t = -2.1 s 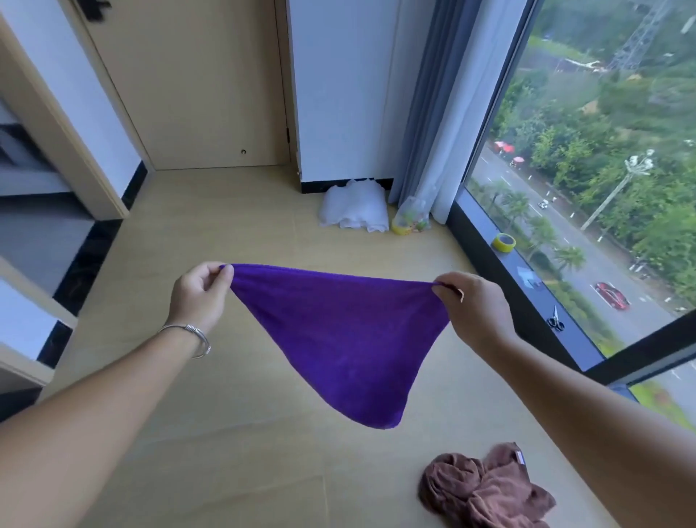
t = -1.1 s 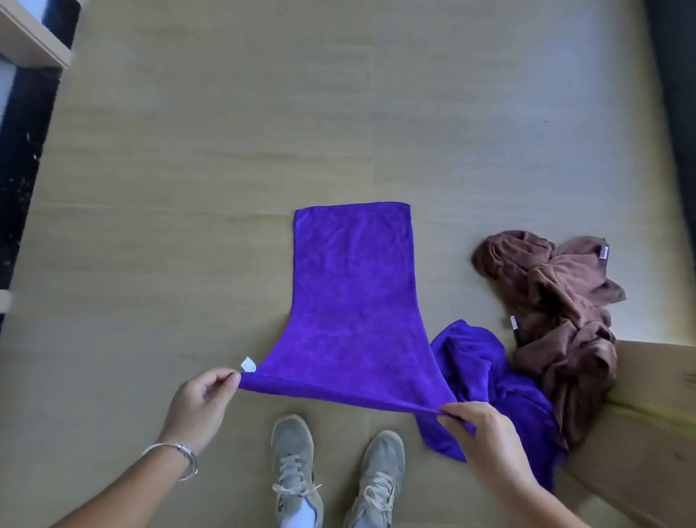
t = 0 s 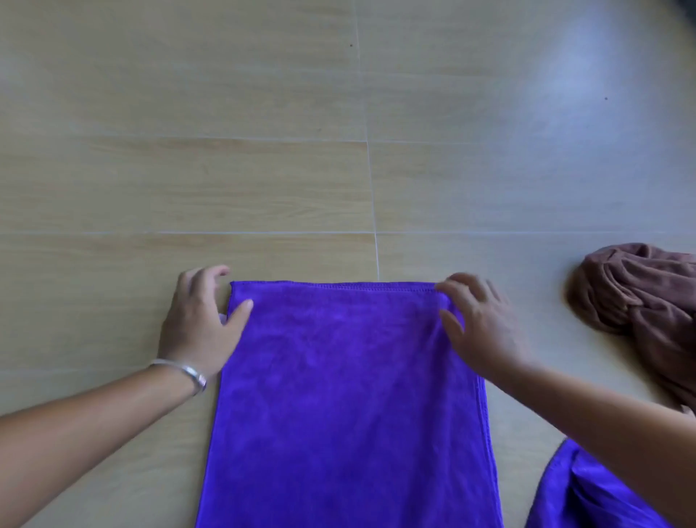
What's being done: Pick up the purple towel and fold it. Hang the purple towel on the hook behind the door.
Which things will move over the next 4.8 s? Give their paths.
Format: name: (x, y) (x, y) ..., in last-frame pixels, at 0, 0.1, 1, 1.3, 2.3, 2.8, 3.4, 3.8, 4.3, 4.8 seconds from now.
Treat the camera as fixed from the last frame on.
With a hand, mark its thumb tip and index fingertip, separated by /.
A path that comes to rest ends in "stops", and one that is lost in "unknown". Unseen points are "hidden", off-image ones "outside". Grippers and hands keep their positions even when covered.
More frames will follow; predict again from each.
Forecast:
purple towel: (350, 408) (350, 413) (348, 330) (349, 323) hidden hidden hidden hidden hidden hidden
left hand: (247, 296)/(232, 273) (282, 380)/(287, 330) (265, 477)/(261, 437) (240, 450)/(237, 457) unknown
right hand: (442, 311)/(438, 289) (422, 381)/(413, 348) (437, 451)/(424, 416) (454, 422)/(454, 428) unknown

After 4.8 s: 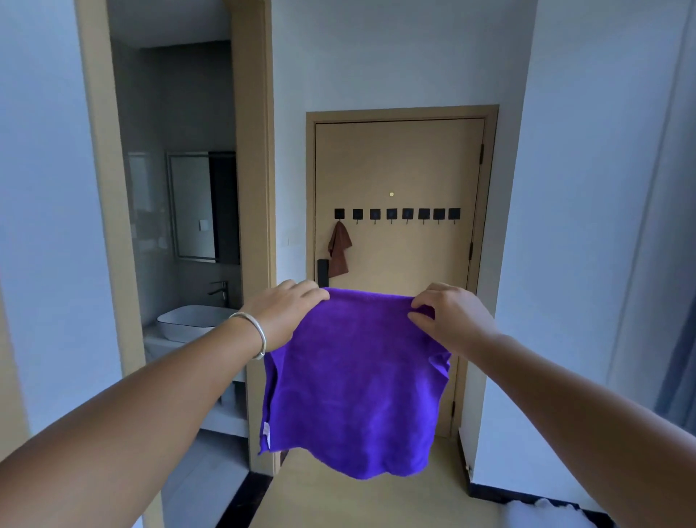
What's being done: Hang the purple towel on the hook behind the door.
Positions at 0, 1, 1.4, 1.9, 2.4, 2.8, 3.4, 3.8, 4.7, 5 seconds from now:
purple towel: (353, 381) (367, 281) (347, 263) (348, 254) (356, 240) (354, 236) (353, 244) (355, 244) (352, 237) hidden
left hand: (284, 311)/(326, 292) (329, 263)/(352, 250) (325, 246)/(342, 237) (334, 244)/(343, 231) (343, 232)/(349, 221) (341, 224)/(349, 214) (350, 239)/(353, 236) (345, 240)/(347, 240) (388, 239)/(393, 232) (395, 250)/(408, 243)
right hand: (414, 310)/(412, 309) (391, 256)/(376, 251) (375, 243)/(361, 239) (367, 237)/(358, 232) (369, 226)/(362, 221) (368, 220)/(363, 216) (363, 242)/(361, 235) (363, 242)/(362, 240) (394, 245)/(400, 235) (401, 256)/(412, 248)

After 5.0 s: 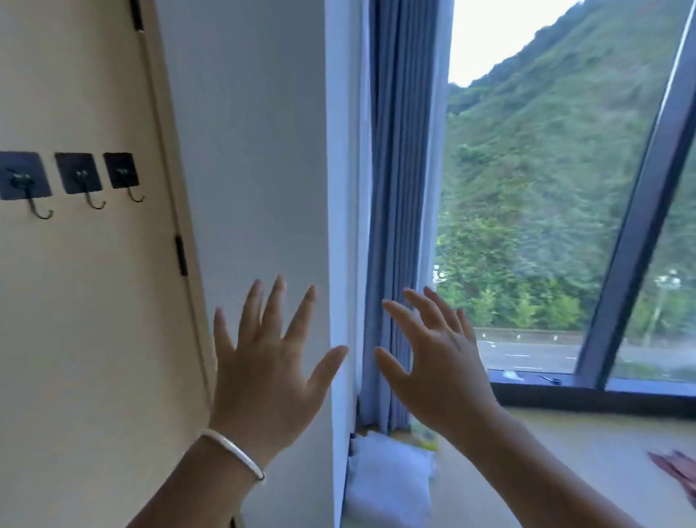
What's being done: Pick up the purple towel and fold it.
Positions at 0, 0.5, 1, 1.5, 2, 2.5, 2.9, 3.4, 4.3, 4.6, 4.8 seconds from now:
left hand: (342, 343)/(310, 292) outside outside outside outside outside unknown
right hand: (375, 346)/(384, 297) outside outside unknown

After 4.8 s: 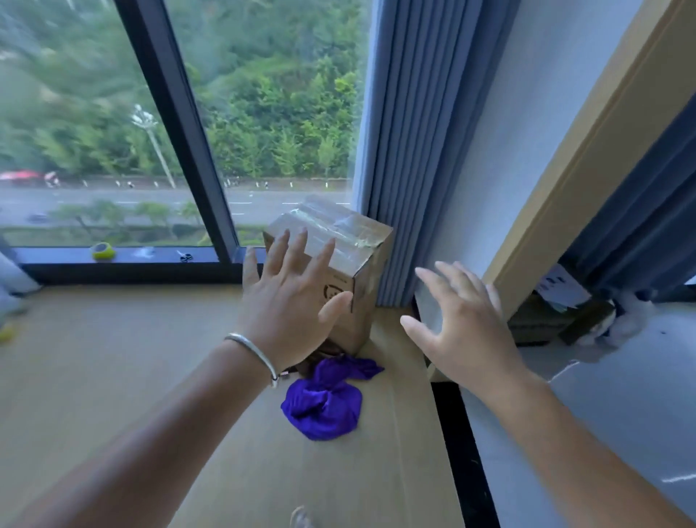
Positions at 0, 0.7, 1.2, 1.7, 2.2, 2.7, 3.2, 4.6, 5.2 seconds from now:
purple towel: (322, 409) (322, 409) (322, 409) (330, 408) (318, 403) (300, 409) (297, 407) (264, 407) (265, 410)
left hand: (349, 289)/(330, 233) (275, 366)/(261, 352) (283, 411)/(277, 406) (282, 406)/(281, 404) (260, 392)/(261, 390) (237, 403)/(235, 403) (280, 382)/(279, 381) (210, 394)/(214, 395) (245, 375)/(248, 375)
right hand: (404, 315)/(418, 268) (310, 363)/(308, 343) (307, 399)/(303, 390) (293, 392)/(284, 390) (290, 386)/(284, 378) (301, 376)/(290, 371) (280, 378)/(277, 378) (281, 382)/(284, 377) (284, 386)/(276, 376)

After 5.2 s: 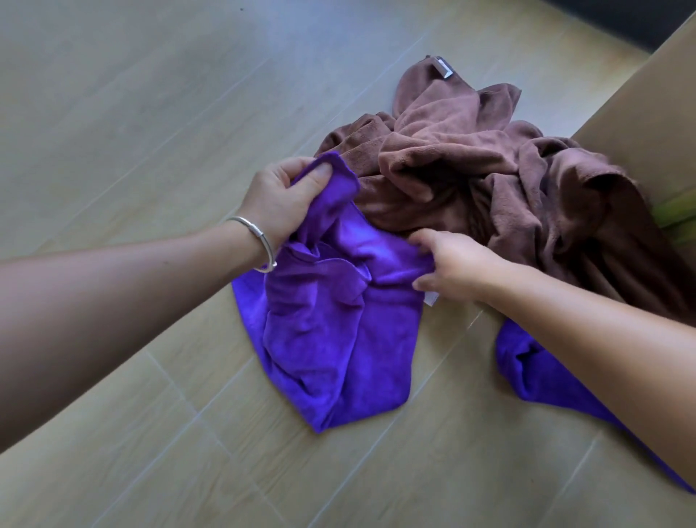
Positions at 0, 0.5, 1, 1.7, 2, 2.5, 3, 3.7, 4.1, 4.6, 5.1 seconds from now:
purple towel: (332, 299) (324, 294) hidden hidden hidden hidden outside (219, 461) (219, 477) (168, 414) (160, 413)
left hand: (327, 168)/(337, 174) (241, 167)/(248, 166) unknown
right hand: (413, 286)/(410, 240) (410, 238)/(427, 239) unknown

